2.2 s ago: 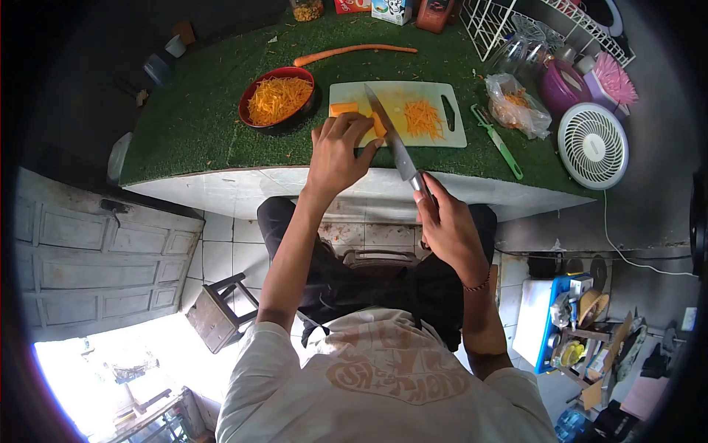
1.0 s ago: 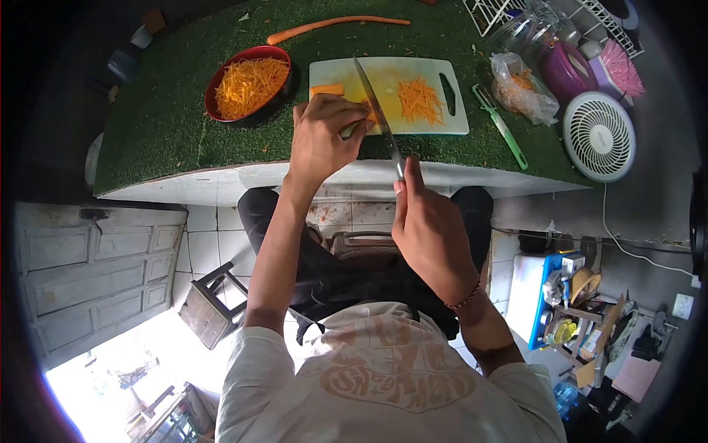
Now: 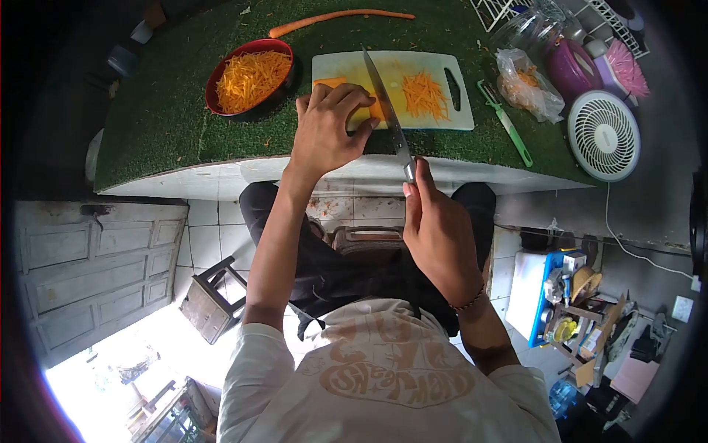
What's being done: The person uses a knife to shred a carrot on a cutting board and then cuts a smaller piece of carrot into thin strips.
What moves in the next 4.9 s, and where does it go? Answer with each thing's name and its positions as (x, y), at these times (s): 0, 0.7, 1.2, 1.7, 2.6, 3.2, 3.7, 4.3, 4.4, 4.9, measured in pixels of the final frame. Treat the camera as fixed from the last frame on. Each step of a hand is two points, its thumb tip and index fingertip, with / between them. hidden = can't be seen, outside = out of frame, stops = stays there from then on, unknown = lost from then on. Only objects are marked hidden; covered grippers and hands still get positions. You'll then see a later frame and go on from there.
kitchen knife: (394, 124) (396, 117) (391, 116) (391, 108) (382, 94) (386, 108) (377, 88) (386, 112) stops
right hand: (405, 191)/(418, 162) (409, 161)/(417, 139) (404, 166)/(415, 144) (403, 148)/(412, 133) (393, 127)/(403, 122) (395, 153)/(408, 136) (386, 120)/(396, 109) (400, 157)/(408, 136) stops

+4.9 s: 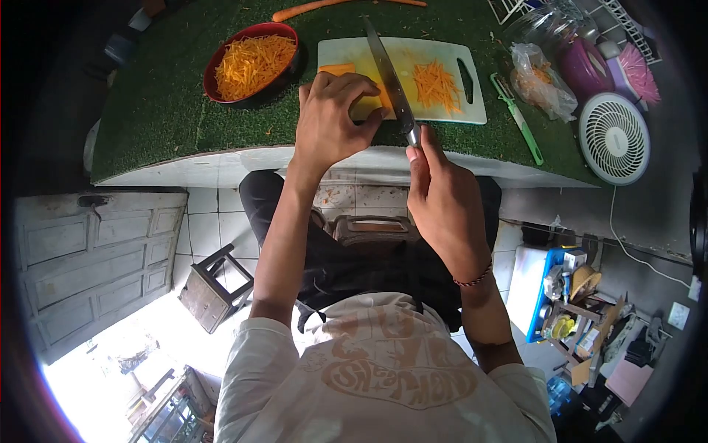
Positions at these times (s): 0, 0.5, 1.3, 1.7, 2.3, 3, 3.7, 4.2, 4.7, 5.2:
kitchen knife: (399, 102) (392, 101) (395, 99) (391, 98) (390, 87) (394, 99) (391, 99) (388, 102) (393, 104) (422, 104)
right hand: (410, 156)/(420, 131) (398, 149)/(415, 124) (406, 144)/(417, 125) (396, 149)/(411, 128) (403, 124)/(412, 115) (405, 149)/(416, 125) (401, 150)/(412, 125) (397, 150)/(410, 127) (402, 143)/(413, 134) (428, 147)/(437, 117)

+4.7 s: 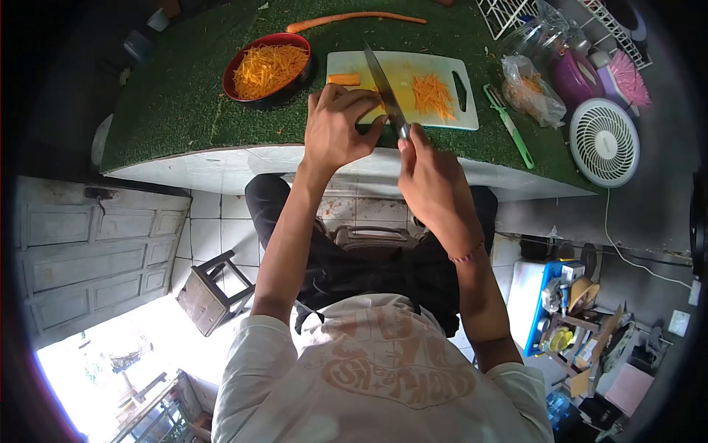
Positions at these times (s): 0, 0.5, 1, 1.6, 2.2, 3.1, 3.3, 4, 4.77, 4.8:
kitchen knife: (393, 109) (418, 108) (380, 113) (365, 96) (424, 105) (415, 113) (413, 117) (412, 114) stops
carrot piece for slicing: (384, 107) (387, 103) (387, 103) (391, 107) (388, 110) (355, 99) (355, 99) (360, 97) stops
left hand: (378, 122)/(377, 104) (376, 119)/(380, 95) (378, 140)/(374, 111) (391, 128)/(388, 94) (394, 115)/(392, 96) (336, 87)/(344, 72) (338, 76)/(343, 69) (386, 113)/(376, 98) (383, 122)/(388, 106) (383, 122)/(388, 107)
right hand: (400, 144)/(410, 137) (422, 146)/(431, 120) (395, 175)/(401, 143) (382, 163)/(393, 136) (433, 166)/(434, 148) (427, 174)/(429, 155) (425, 173)/(428, 153) (426, 171)/(427, 155) (429, 160)/(427, 149) (429, 160)/(427, 149)

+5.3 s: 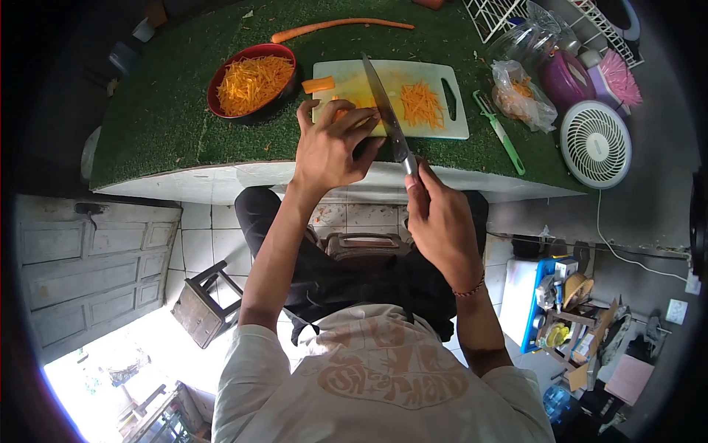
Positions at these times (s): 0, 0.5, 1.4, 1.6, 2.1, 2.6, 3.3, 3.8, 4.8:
kitchen knife: (393, 127) (391, 117) (384, 125) (386, 114) (388, 122) (387, 105) (386, 120) (393, 102) (399, 122)
left hand: (375, 142)/(378, 120) (373, 144)/(375, 118) (376, 145)/(374, 120) (376, 146)/(374, 120) (376, 146)/(376, 120) (377, 146)/(372, 121) (366, 147)/(369, 122) (367, 146)/(370, 124) (361, 122)/(359, 112)
right hand: (408, 182)/(414, 169) (406, 156)/(408, 166) (390, 174)/(400, 168) (400, 150)/(406, 157) (401, 169)/(406, 170) (401, 143)/(404, 153) (397, 165)/(404, 167) (405, 132)/(408, 143) (410, 166)/(410, 169)

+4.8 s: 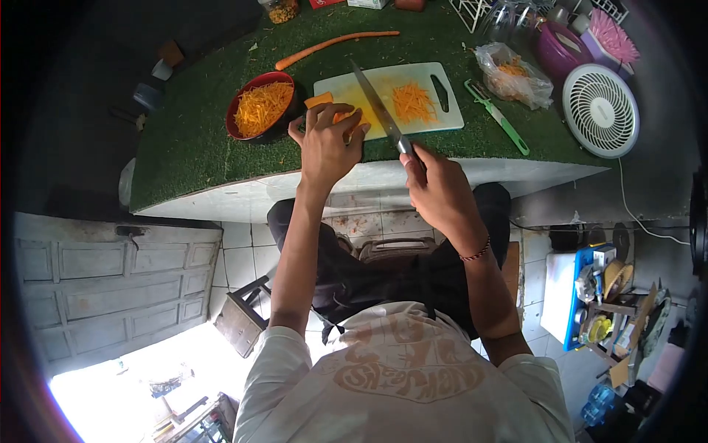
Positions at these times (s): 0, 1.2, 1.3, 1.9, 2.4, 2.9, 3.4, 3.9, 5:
kitchen knife: (387, 122) (377, 124) (374, 124) (376, 121) (369, 124) (374, 116) (397, 110) (399, 114) (380, 121)
carrot piece for slicing: (346, 119) (361, 124) (361, 124) (361, 126) (358, 125) (357, 129) (348, 124) (350, 124) (364, 124)
left hand: (360, 128)/(357, 120) (366, 133)/(367, 124) (366, 133)/(366, 124) (365, 138)/(365, 126) (365, 138)/(365, 127) (361, 135)/(360, 125) (355, 129)/(342, 110) (374, 128)/(353, 113) (376, 142)/(370, 126)
right hand: (403, 160)/(407, 163) (395, 162)/(404, 162) (389, 164)/(399, 165) (391, 157)/(399, 162) (378, 164)/(390, 159) (386, 149)/(396, 158) (410, 143)/(419, 154) (410, 149)/(416, 155) (400, 154)/(405, 156)

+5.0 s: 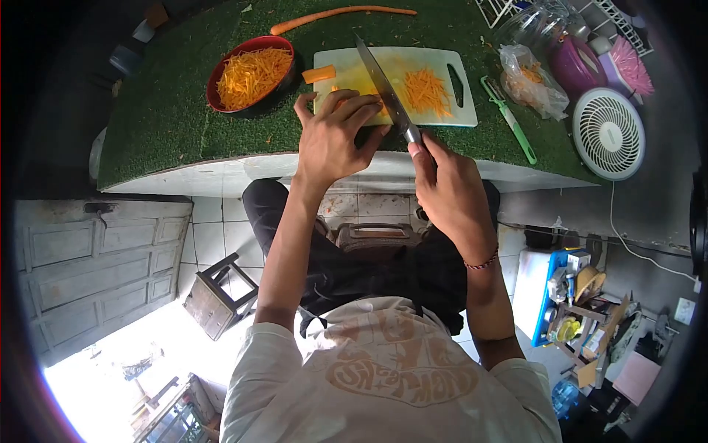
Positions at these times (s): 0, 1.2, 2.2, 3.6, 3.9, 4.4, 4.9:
kitchen knife: (395, 107) (393, 107) (389, 109) (380, 92) (402, 93) (420, 96) (415, 106)
carrot piece for slicing: (371, 107) (370, 107) (370, 107) (368, 107) (368, 104) (345, 107) (341, 102)
left hand: (381, 129)/(377, 110) (383, 133)/(379, 110) (377, 130)/(376, 112) (375, 132)/(376, 113) (376, 131)/(379, 111) (353, 119)/(344, 100) (365, 118)/(358, 105)
right hand: (413, 148)/(418, 151) (409, 148)/(417, 155) (399, 147)/(409, 153) (389, 122)/(402, 130) (416, 126)/(418, 141) (431, 128)/(433, 142) (425, 140)/(426, 147)

